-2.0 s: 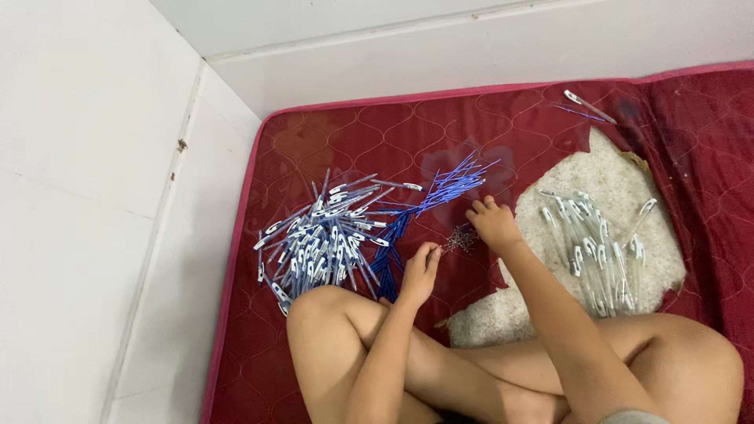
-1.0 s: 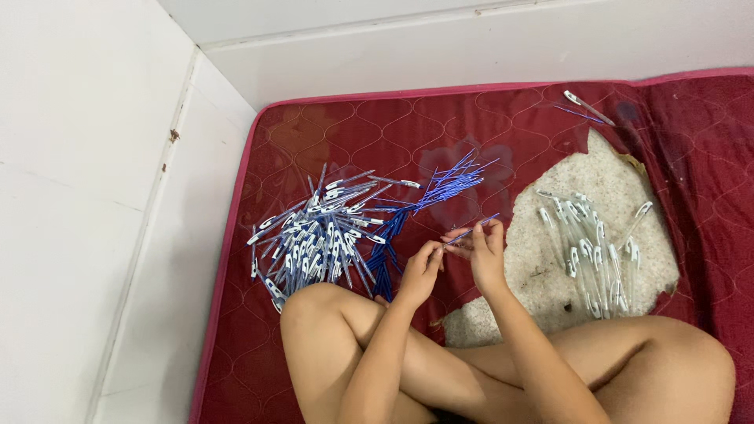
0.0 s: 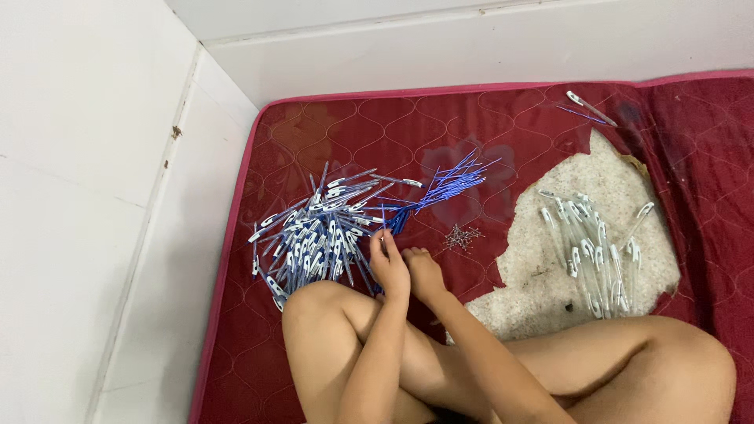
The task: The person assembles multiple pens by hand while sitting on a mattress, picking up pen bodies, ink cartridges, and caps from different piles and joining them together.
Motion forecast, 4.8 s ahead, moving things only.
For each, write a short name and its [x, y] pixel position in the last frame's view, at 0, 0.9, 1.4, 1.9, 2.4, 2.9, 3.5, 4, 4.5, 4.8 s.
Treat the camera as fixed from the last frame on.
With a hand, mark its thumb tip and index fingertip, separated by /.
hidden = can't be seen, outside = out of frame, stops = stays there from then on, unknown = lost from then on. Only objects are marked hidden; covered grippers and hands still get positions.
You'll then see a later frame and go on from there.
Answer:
clear pen barrel with white clip: [384, 246] [439, 265] [440, 263] [440, 265] [442, 270] [444, 276] [434, 271] hidden hidden hidden
clear pen barrel with white clip: hidden hidden hidden hidden hidden hidden hidden [562, 237] [421, 264] [418, 262]
thin blue ink refill: [383, 220] [465, 254] [463, 254] [462, 255] hidden hidden hidden hidden hidden hidden
dark blue pen plunger: hidden [493, 237] [496, 240] [497, 241] [479, 254] [464, 273] hidden hidden hidden hidden
left hand: [385, 232]/[388, 229] [457, 260]/[455, 264] [457, 261]/[456, 264] [456, 261]/[456, 265] [461, 267]/[458, 268] [462, 279]/[464, 268] [448, 278]/[449, 269] [316, 233]/[302, 234] [418, 249]/[427, 253] [416, 235]/[413, 229]
right hand: [403, 268]/[401, 261] [489, 238]/[491, 226] [491, 241]/[494, 232] [494, 242]/[497, 234] [480, 254]/[482, 241] [465, 271]/[465, 274] [473, 259]/[472, 271] [553, 246]/[561, 246] [436, 286]/[432, 272] [474, 235]/[473, 228]

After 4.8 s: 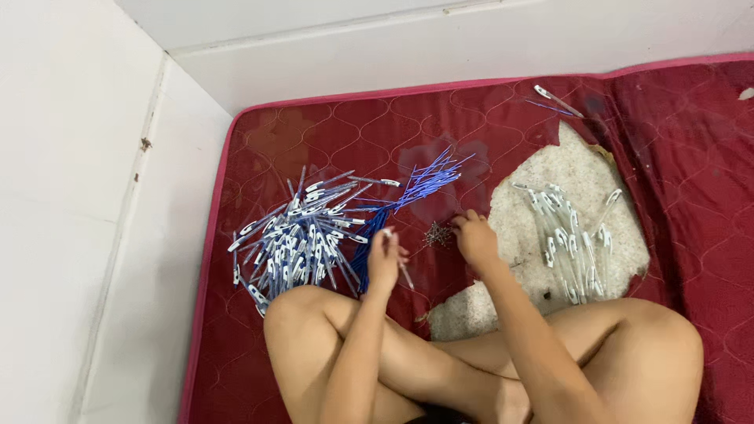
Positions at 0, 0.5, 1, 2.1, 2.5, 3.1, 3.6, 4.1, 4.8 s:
clear pen barrel with white clip: [399, 259] [419, 253] [419, 257] [420, 259] [423, 259] [411, 249] [393, 267] [390, 251] [409, 244]
thin blue ink refill: hidden hidden hidden hidden hidden hidden [407, 188] [412, 191] [440, 212]
small metal spring: hidden [452, 230] [454, 234] [449, 244] [436, 249] [423, 240] hidden hidden hidden
left hand: [396, 232]/[393, 228] [431, 253]/[432, 240] [431, 258]/[429, 247] [431, 262]/[431, 251] [434, 261]/[433, 249] [421, 240]/[429, 244] [389, 232]/[393, 233] [397, 233]/[400, 233] [421, 238]/[422, 235]
right hand: [454, 230]/[453, 223] [455, 231]/[453, 228] [454, 238]/[454, 235] [451, 248]/[454, 239] [438, 250]/[437, 249] [428, 247]/[424, 241] [390, 199]/[393, 199] [418, 202]/[418, 203] [454, 199]/[453, 193]

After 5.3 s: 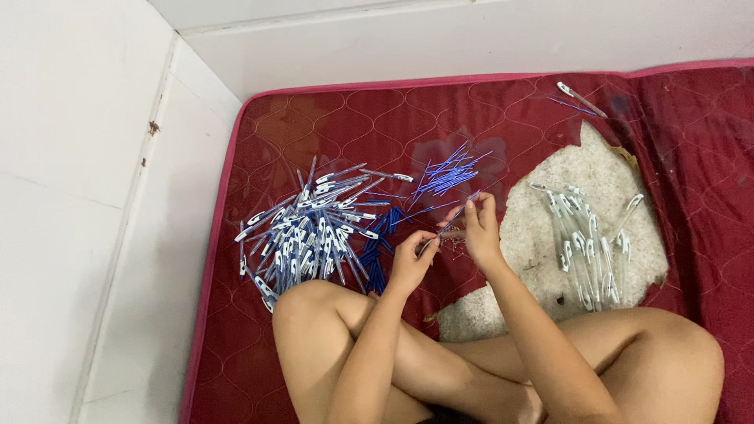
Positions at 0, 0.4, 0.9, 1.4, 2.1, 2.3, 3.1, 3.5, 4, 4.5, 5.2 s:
clear pen barrel with white clip: [423, 247] [421, 247] [383, 240] [387, 240] [421, 253] [426, 255] [435, 261] [435, 265] [442, 273] [455, 294] [445, 278]
thin blue ink refill: [457, 216] [443, 223] [384, 214] [391, 217] [438, 240] [445, 245] hidden hidden hidden hidden hidden
dark blue pen plunger: hidden hidden hidden hidden [460, 232] [468, 234] [455, 257] hidden hidden hidden hidden
left hand: [436, 241]/[437, 238] [436, 238]/[437, 237] [385, 224]/[387, 224] [388, 223]/[393, 229] [439, 241]/[440, 247] [445, 248]/[444, 249] [449, 262]/[443, 252] [450, 268]/[450, 261] [457, 280]/[458, 270] [470, 307]/[463, 293] [459, 287]/[454, 276]
right hand: [468, 200]/[467, 195] [452, 207]/[452, 202] [385, 269]/[382, 259] [393, 274]/[393, 272] [463, 230]/[461, 237] [470, 232]/[468, 236] [463, 252]/[455, 245] [454, 259]/[458, 272] [460, 256]/[465, 286] [479, 291]/[478, 298] [512, 274]/[499, 282]

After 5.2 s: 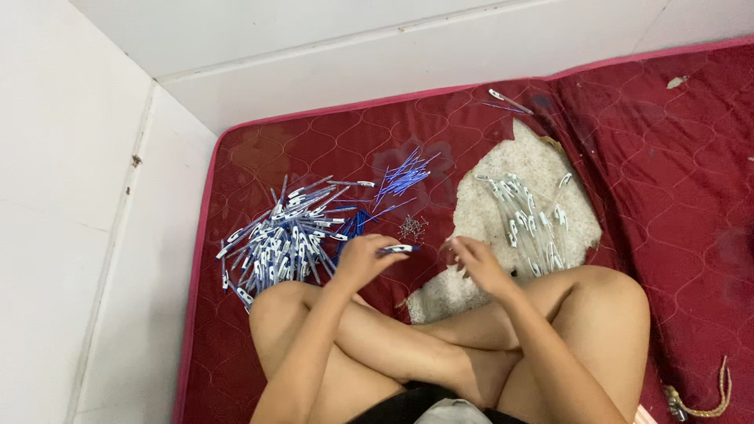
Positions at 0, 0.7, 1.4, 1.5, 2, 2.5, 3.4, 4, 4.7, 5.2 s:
clear pen barrel with white clip: [392, 250] [423, 271] [281, 214] hidden hidden hidden hidden hidden hidden hidden
clear pen barrel with white clip: hidden hidden hidden hidden [514, 237] [328, 231] [364, 235] [391, 243] [378, 236] [358, 229]
dark blue pen plunger: [362, 267] [362, 267] [362, 267] [362, 267] [362, 267] [362, 267] [409, 239] [407, 227] [388, 211] hidden
small metal spring: hidden hidden hidden hidden hidden hidden [414, 233] [405, 237] [386, 222] hidden
left hand: [405, 255]/[401, 247] [429, 275]/[429, 260] [307, 234]/[294, 231] [288, 239]/[273, 239] [360, 226]/[359, 229] [327, 224]/[326, 223] [371, 228]/[371, 226] [400, 243]/[403, 235] [384, 227]/[391, 228] [362, 218]/[371, 221]
right hand: [451, 241]/[445, 253] [445, 263]/[444, 265] [544, 241]/[550, 245] [544, 244]/[548, 249] [513, 236]/[517, 236] [374, 256]/[374, 250] [418, 249]/[417, 244] [406, 237]/[406, 236] [387, 221]/[390, 218] [385, 214]/[383, 214]

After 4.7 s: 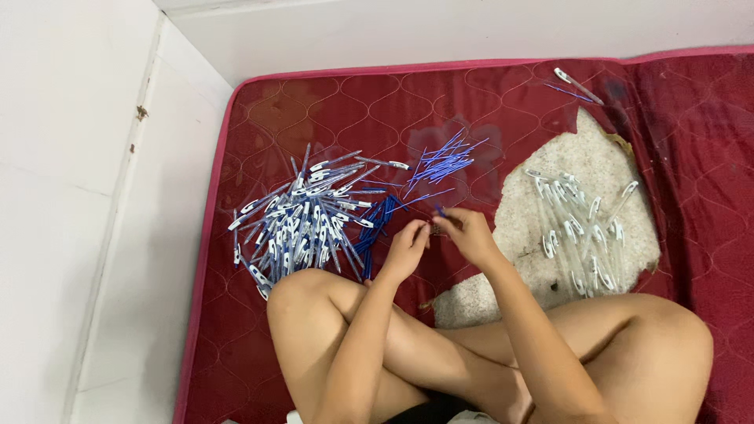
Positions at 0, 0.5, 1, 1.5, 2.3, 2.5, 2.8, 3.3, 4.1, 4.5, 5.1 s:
clear pen barrel with white clip: [418, 236] [397, 224] [399, 223] [384, 222] [424, 238] [425, 237] [426, 239] [428, 246] [445, 250] [442, 246] [453, 260]
thin blue ink refill: [426, 197] [434, 203] [416, 193] [413, 196] [462, 209] [446, 224] hidden hidden [465, 223] [456, 226] [472, 236]
dark blue pen plunger: [439, 213] hidden hidden hidden hidden hidden [448, 230] [465, 211] [491, 182] [472, 195] [504, 201]
left hand: [426, 227]/[432, 227] [403, 213]/[411, 216] [406, 212]/[409, 212] [390, 209]/[394, 213] [442, 231]/[443, 225] [441, 233]/[443, 226] [441, 233]/[442, 227] [437, 246]/[446, 240] [453, 252]/[458, 250] [453, 246]/[458, 247] [466, 256]/[462, 260]
right hand: [432, 221]/[435, 217] [424, 206]/[420, 205] [418, 210]/[422, 208] [423, 218]/[421, 206] [474, 199]/[478, 182] [454, 220]/[447, 216] [454, 230]/[447, 229] [448, 244]/[444, 237] [482, 195]/[478, 188] [465, 206]/[463, 199] [490, 213]/[490, 207]

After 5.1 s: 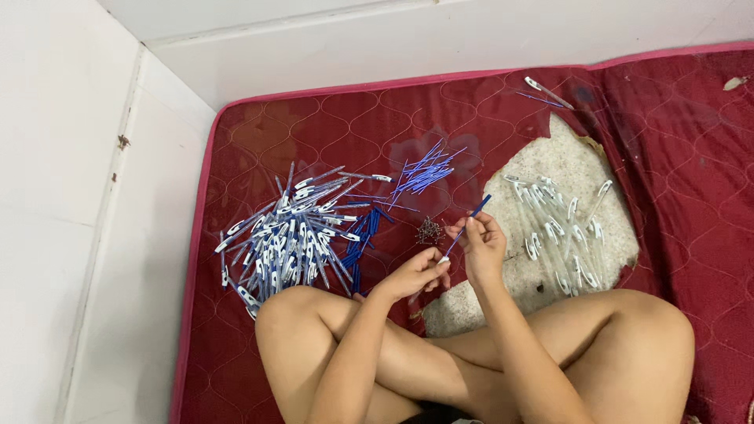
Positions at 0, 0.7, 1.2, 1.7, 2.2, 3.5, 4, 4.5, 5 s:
dark blue pen plunger: [481, 206] [459, 245] [456, 255] hidden hidden hidden hidden hidden hidden
left hand: [449, 262]/[447, 265] [443, 254]/[451, 265] [449, 274]/[453, 266] [444, 277]/[447, 268] [445, 281]/[447, 270] [442, 274]/[446, 263] stops
right hand: [470, 218]/[470, 212] [458, 244]/[458, 235] [458, 249]/[454, 245] [450, 261]/[452, 265] [446, 259]/[456, 284] [451, 257]/[449, 262] [451, 259]/[450, 265] [451, 257]/[455, 279] [455, 257]/[455, 275]

